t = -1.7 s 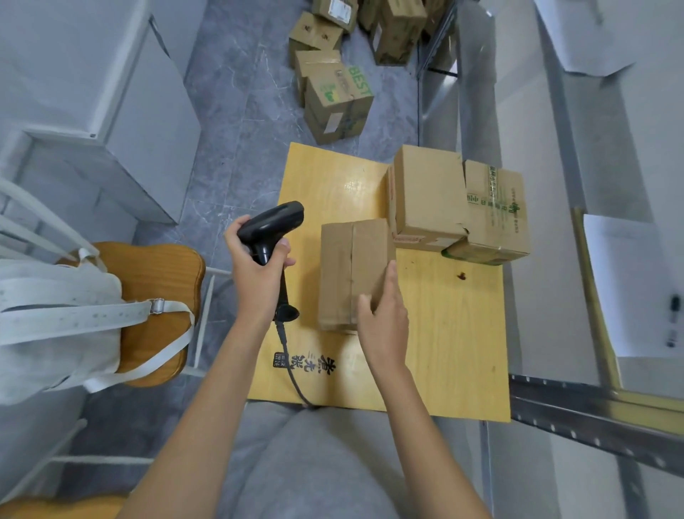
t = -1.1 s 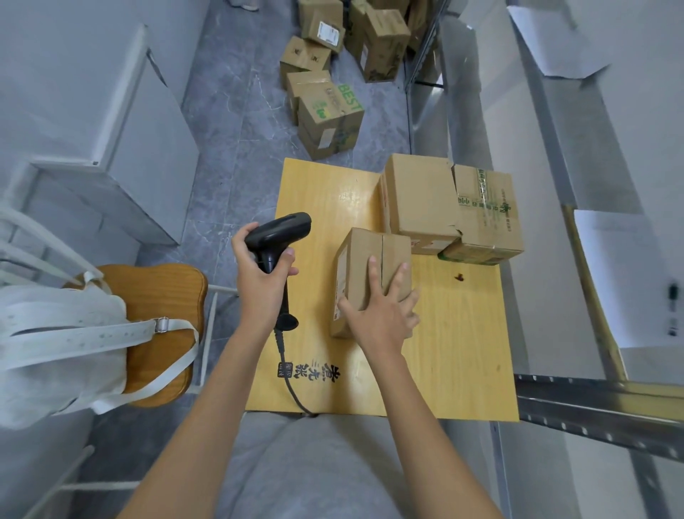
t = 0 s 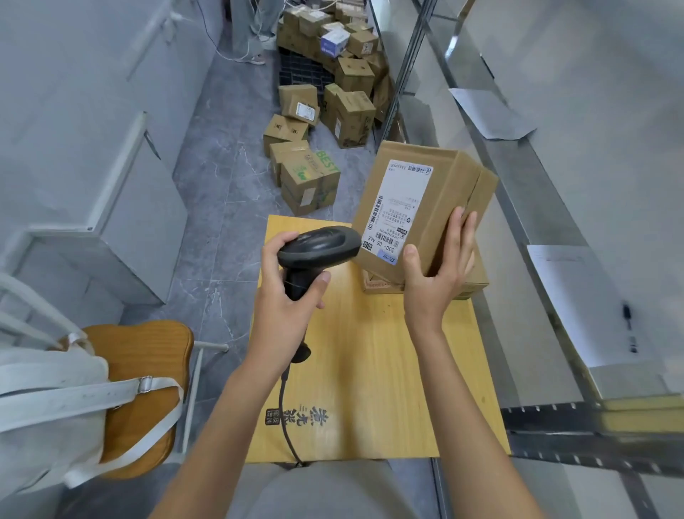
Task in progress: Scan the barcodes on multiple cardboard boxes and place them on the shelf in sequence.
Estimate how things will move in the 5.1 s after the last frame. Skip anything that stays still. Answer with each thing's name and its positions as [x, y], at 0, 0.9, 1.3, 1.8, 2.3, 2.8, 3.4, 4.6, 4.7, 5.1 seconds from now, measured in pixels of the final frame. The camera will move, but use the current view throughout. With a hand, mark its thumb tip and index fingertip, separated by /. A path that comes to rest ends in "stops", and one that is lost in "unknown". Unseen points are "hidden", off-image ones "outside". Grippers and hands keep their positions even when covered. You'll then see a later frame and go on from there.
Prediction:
black handheld barcode scanner: [310, 260] [324, 261] [320, 261] [325, 263] [419, 273] [628, 466] outside outside outside outside
plain cardboard box with white and blue label: [421, 217] [426, 205] [423, 207] [430, 217] [600, 339] outside outside outside outside outside
left hand: [326, 272]/[303, 235] [338, 276]/[317, 236] [335, 276]/[311, 238] [337, 280]/[316, 238] [434, 285]/[410, 250] [640, 486]/[632, 438] outside outside outside outside
right hand: [410, 246]/[457, 211] [408, 235]/[460, 203] [407, 238]/[457, 205] [415, 249]/[465, 216] [545, 356]/[610, 330] outside outside outside outside outside

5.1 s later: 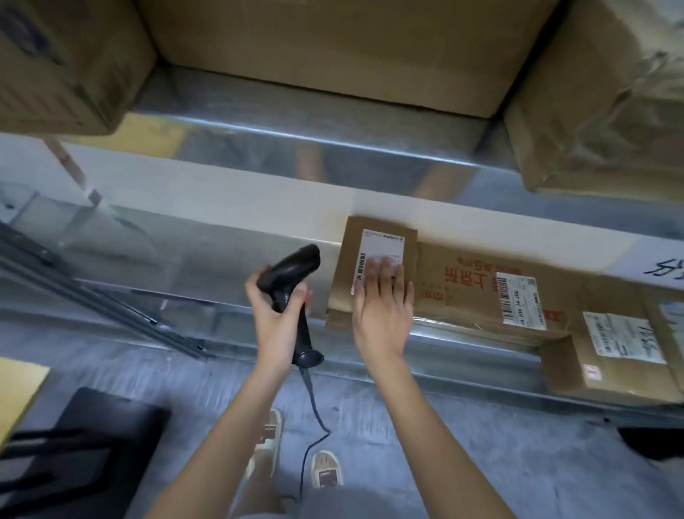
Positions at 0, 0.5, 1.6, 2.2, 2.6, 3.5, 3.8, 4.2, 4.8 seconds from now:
black handheld barcode scanner: [286, 280] [30, 358] outside outside outside outside outside outside outside
left hand: [301, 286]/[272, 267] [64, 359]/[1, 348] outside outside outside outside outside outside outside
right hand: [360, 282]/[374, 259] [156, 320]/[180, 268] outside outside outside outside outside outside outside

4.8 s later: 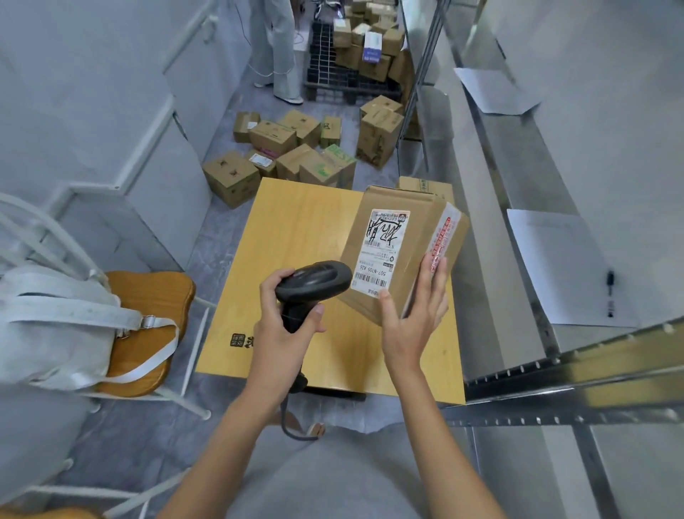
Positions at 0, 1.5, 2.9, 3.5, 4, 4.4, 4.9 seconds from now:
black handheld barcode scanner: [308, 290] [308, 267] outside outside outside outside outside
cardboard box with red and white tape: [404, 255] [409, 270] outside outside outside outside outside
left hand: [320, 304]/[299, 272] [319, 280]/[300, 247] outside outside outside outside outside
right hand: [381, 286]/[429, 255] [385, 298]/[435, 270] outside outside outside outside outside

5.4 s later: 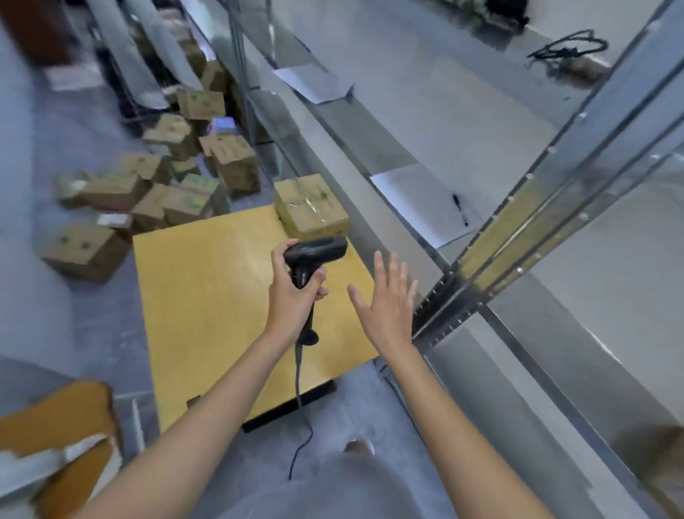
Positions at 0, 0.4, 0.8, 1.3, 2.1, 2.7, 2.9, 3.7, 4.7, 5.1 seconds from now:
black handheld barcode scanner: [310, 260] [267, 215] [267, 204] [261, 221] [185, 291] [162, 305] [161, 298] [179, 283] [129, 275] [111, 271]
cardboard box with green print: [311, 208] [311, 208] [307, 209] [309, 217] [268, 294] [283, 291] [288, 292] [289, 302] [263, 250] [228, 243]
left hand: [322, 268]/[301, 243] [279, 224]/[254, 204] [277, 210]/[254, 195] [270, 225]/[248, 212] [201, 293]/[168, 284] [180, 307]/[143, 297] [179, 300]/[140, 289] [196, 287]/[161, 273] [155, 277]/[106, 262] [136, 272]/[93, 262]
right hand: [352, 283]/[381, 251] [305, 236]/[332, 201] [287, 212]/[313, 180] [284, 219]/[308, 188] [240, 296]/[277, 265] [245, 307]/[270, 269] [252, 324]/[277, 269] [274, 326]/[292, 275] [249, 279]/[283, 230] [223, 270]/[248, 223]

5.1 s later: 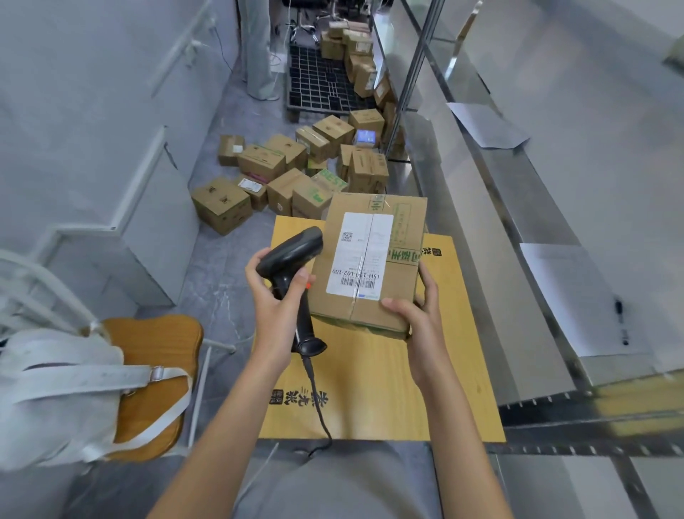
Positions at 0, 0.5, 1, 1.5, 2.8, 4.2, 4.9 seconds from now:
black handheld barcode scanner: [287, 262] [289, 264] [296, 260] [320, 251] [304, 251] [288, 360] [289, 354]
cardboard box with green print: [368, 262] [377, 259] [386, 249] [458, 203] [439, 210] [353, 321] [353, 359]
left hand: [305, 271]/[278, 249] [306, 271]/[278, 251] [318, 270]/[282, 242] [334, 269]/[310, 228] [321, 262]/[290, 231] [300, 354]/[278, 362] [302, 348]/[282, 354]
right hand: [381, 303]/[414, 262] [399, 284]/[426, 261] [382, 294]/[436, 250] [420, 255]/[501, 216] [415, 258]/[489, 222] [357, 364]/[315, 297] [344, 352]/[382, 315]

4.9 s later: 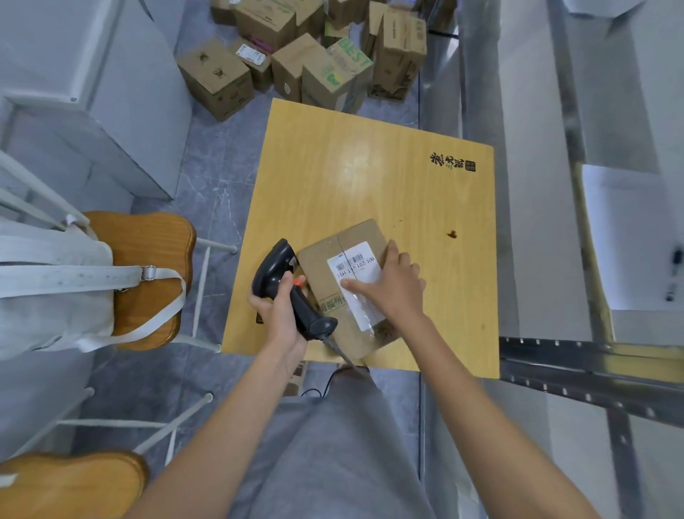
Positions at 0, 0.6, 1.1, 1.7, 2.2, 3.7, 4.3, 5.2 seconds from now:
black handheld barcode scanner: [278, 278] [270, 278] [308, 153] [314, 126] [309, 121] [598, 358] outside outside
cardboard box with green print: [351, 289] [339, 297] [461, 177] [475, 151] [474, 149] outside outside outside
left hand: [292, 273]/[271, 276] [280, 275]/[259, 276] [326, 170]/[290, 110] [338, 155]/[291, 78] [334, 149]/[285, 66] [585, 373]/[621, 333] outside outside
right hand: [341, 281]/[392, 242] [329, 306]/[360, 253] [435, 187]/[529, 141] [442, 165]/[550, 109] [442, 164]/[550, 107] [682, 473]/outside outside outside

